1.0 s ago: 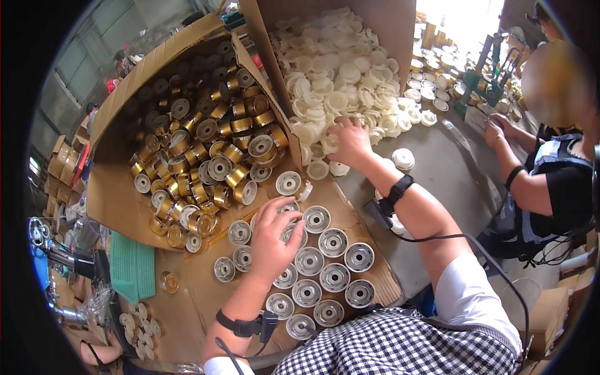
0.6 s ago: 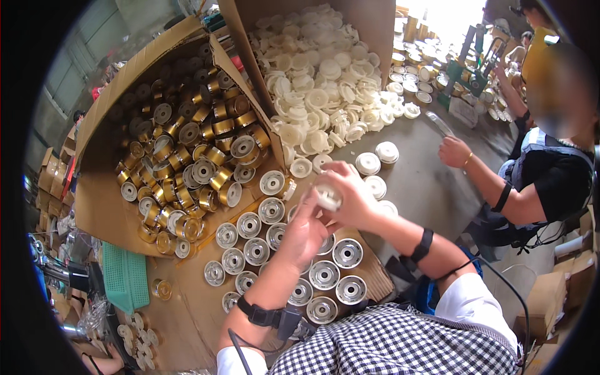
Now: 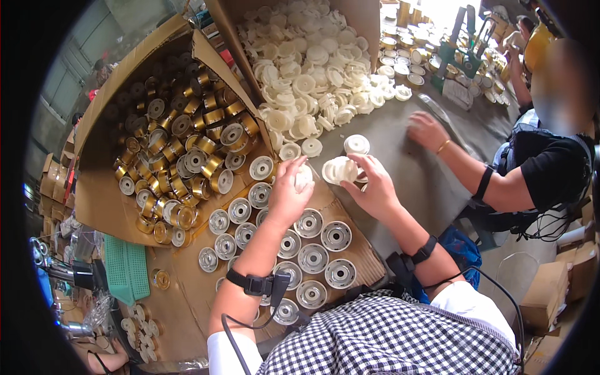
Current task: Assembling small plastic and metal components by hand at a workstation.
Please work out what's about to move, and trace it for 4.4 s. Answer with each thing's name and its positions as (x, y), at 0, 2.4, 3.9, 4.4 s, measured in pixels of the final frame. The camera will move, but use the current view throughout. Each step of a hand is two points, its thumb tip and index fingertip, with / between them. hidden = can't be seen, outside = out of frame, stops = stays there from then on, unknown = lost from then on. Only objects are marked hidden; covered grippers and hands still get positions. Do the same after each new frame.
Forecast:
white plastic cap: (303, 176) (360, 221) (360, 221) (398, 157)
white plastic cap: (345, 170) (406, 196) (344, 265) (380, 177)
white plastic cap: hidden (327, 175) (317, 263) (322, 255)
round metal cup: (339, 274) (339, 274) (341, 267) (378, 181)
left hand: (309, 185)/(301, 157) (346, 209)/(347, 191) (318, 275)/(323, 247) (319, 269)/(320, 245)
right hand: (343, 187)/(347, 159) (395, 206)/(405, 184) (344, 282)/(338, 262) (375, 189)/(378, 167)

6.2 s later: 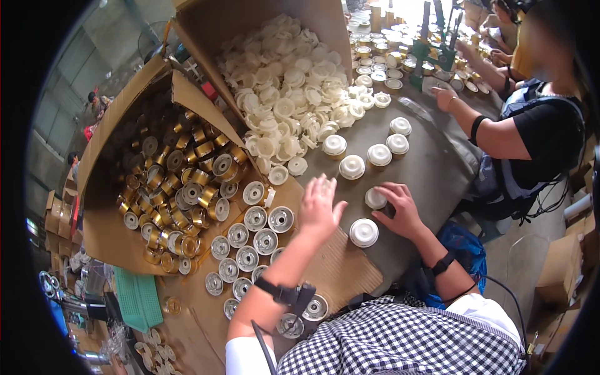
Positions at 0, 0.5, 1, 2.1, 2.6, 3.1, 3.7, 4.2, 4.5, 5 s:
white plastic cap: (364, 232) (364, 232) (364, 232) (411, 172) (426, 154) stops
white plastic cap: (322, 185) (321, 201) (258, 217) (377, 130) stops
white plastic cap: (376, 198) (377, 193) (279, 216) (383, 164) (382, 164) (382, 164) (382, 164) (405, 143) (401, 140) (402, 138)
white plastic cap: (277, 174) (277, 174) (277, 174) (277, 174) (278, 210) (263, 245) (272, 242) (314, 224) (353, 190) (360, 186)
white plastic cap: (297, 166) (297, 166) (297, 166) (297, 166) (299, 170) (289, 264) (338, 221) (384, 154) (381, 149) (385, 149)
round metal cup: (280, 219) (280, 219) (281, 220) (384, 167) (383, 167) (383, 167) (383, 167) hidden hidden hidden
round metal cup: (256, 218) (256, 218) (257, 222) (349, 184) (349, 184) (349, 184) (349, 184) hidden hidden hidden
round metal cup: (265, 242) (265, 242) (265, 242) (265, 242) (265, 242) (265, 242) (270, 247) (314, 228) (353, 193) (355, 192)
round metal cup: (280, 258) (280, 258) (280, 258) (280, 258) (280, 258) (285, 269) (338, 225) (384, 157) stops
left hand: (347, 207)/(338, 184) (320, 214)/(310, 191) (264, 224)/(254, 207) (293, 200)/(283, 181) (278, 218)/(273, 208) (259, 247)/(256, 234) (280, 252)/(271, 235) (321, 237)/(312, 216) (361, 203)/(352, 181) (273, 218)/(270, 198)
right hand: (379, 205)/(381, 189) (377, 203)/(380, 183) (283, 226)/(284, 204) (373, 174)/(380, 154) (305, 180)/(297, 167) (299, 274)/(284, 253) (346, 234)/(336, 220) (388, 165)/(382, 152) (383, 159)/(378, 144) (294, 183)/(282, 161)

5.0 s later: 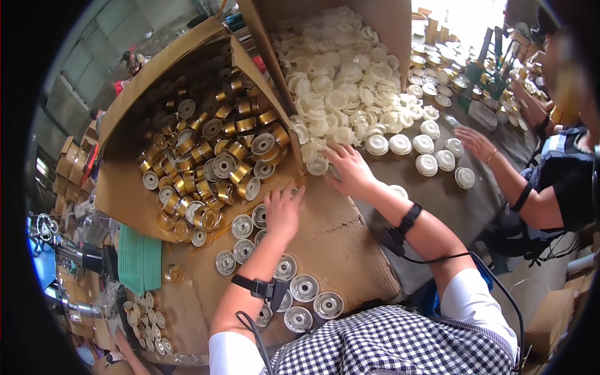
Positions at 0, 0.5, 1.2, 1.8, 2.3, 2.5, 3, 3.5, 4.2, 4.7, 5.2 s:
white plastic cap: (397, 193) (397, 193) (397, 193) (397, 193) (397, 193) (397, 193) (401, 171) (412, 154) stops
white plastic cap: hidden hidden (331, 225) (278, 265) (281, 266) (285, 268) (367, 255) (392, 218) stops
white plastic cap: hidden hidden (369, 243) (303, 290) (330, 270) (355, 258) (399, 196) (418, 176) stops
white plastic cap: (317, 165) (321, 186) (327, 207) (333, 228) (333, 228) (333, 228) (333, 228) (337, 228) (305, 264) (261, 245) (267, 242)
white plastic cap: hidden (334, 160) (358, 186) (358, 186) (358, 186) (358, 186) (358, 186) (358, 186) (301, 204) (269, 216) (327, 242)
white plastic cap: hidden (349, 155) (374, 176) stops
round metal cup: (304, 288) (304, 288) (304, 288) (304, 293) (329, 272) (354, 261) (399, 198) (418, 179) stops
round metal cup: (284, 267) (284, 267) (284, 267) (284, 267) (284, 267) (287, 271) (367, 257) (391, 220) stops
round metal cup: (262, 216) (262, 216) (262, 216) (262, 216) (262, 216) (262, 216) (262, 216) (262, 216) (262, 216) (268, 218) (326, 244)
left hand: (300, 209)/(302, 188) (320, 212)/(314, 181) (334, 236)/(331, 208) (288, 275)/(282, 247) (289, 277)/(284, 253) (292, 280)/(289, 256) (366, 267)/(367, 243) (355, 234)/(351, 206) (312, 276)/(306, 254) (275, 257)/(257, 236) (274, 253)/(262, 233)
right hand: (330, 178)/(323, 153) (335, 200)/(322, 173) (367, 253)/(365, 229) (310, 303)/(296, 280) (334, 285)/(324, 262) (355, 274)/(350, 250) (395, 208)/(399, 185) (381, 197)/(381, 176) (305, 214)/(300, 193) (278, 225)/(270, 209) (334, 255)/(325, 237)

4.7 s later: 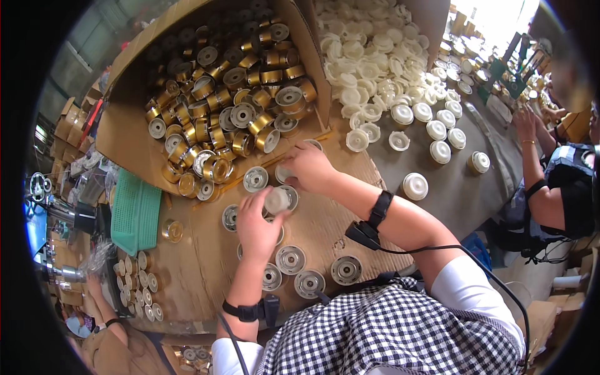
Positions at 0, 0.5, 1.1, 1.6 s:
white plastic cap: (277, 201) (282, 199) (275, 197) (327, 206)
white plastic cap: (285, 172) (347, 204) (357, 207) (407, 189)
round metal cup: (284, 175) (345, 206) (354, 209) (406, 192)
round metal cup: (285, 199) (285, 199) (285, 199) (330, 207)
left hand: (288, 215)/(273, 191) (288, 212)/(277, 189) (285, 211)/(272, 189) (327, 222)/(324, 195)
right hand: (293, 184)/(286, 166) (351, 219)/(345, 198) (359, 223)/(354, 201) (405, 203)/(410, 185)

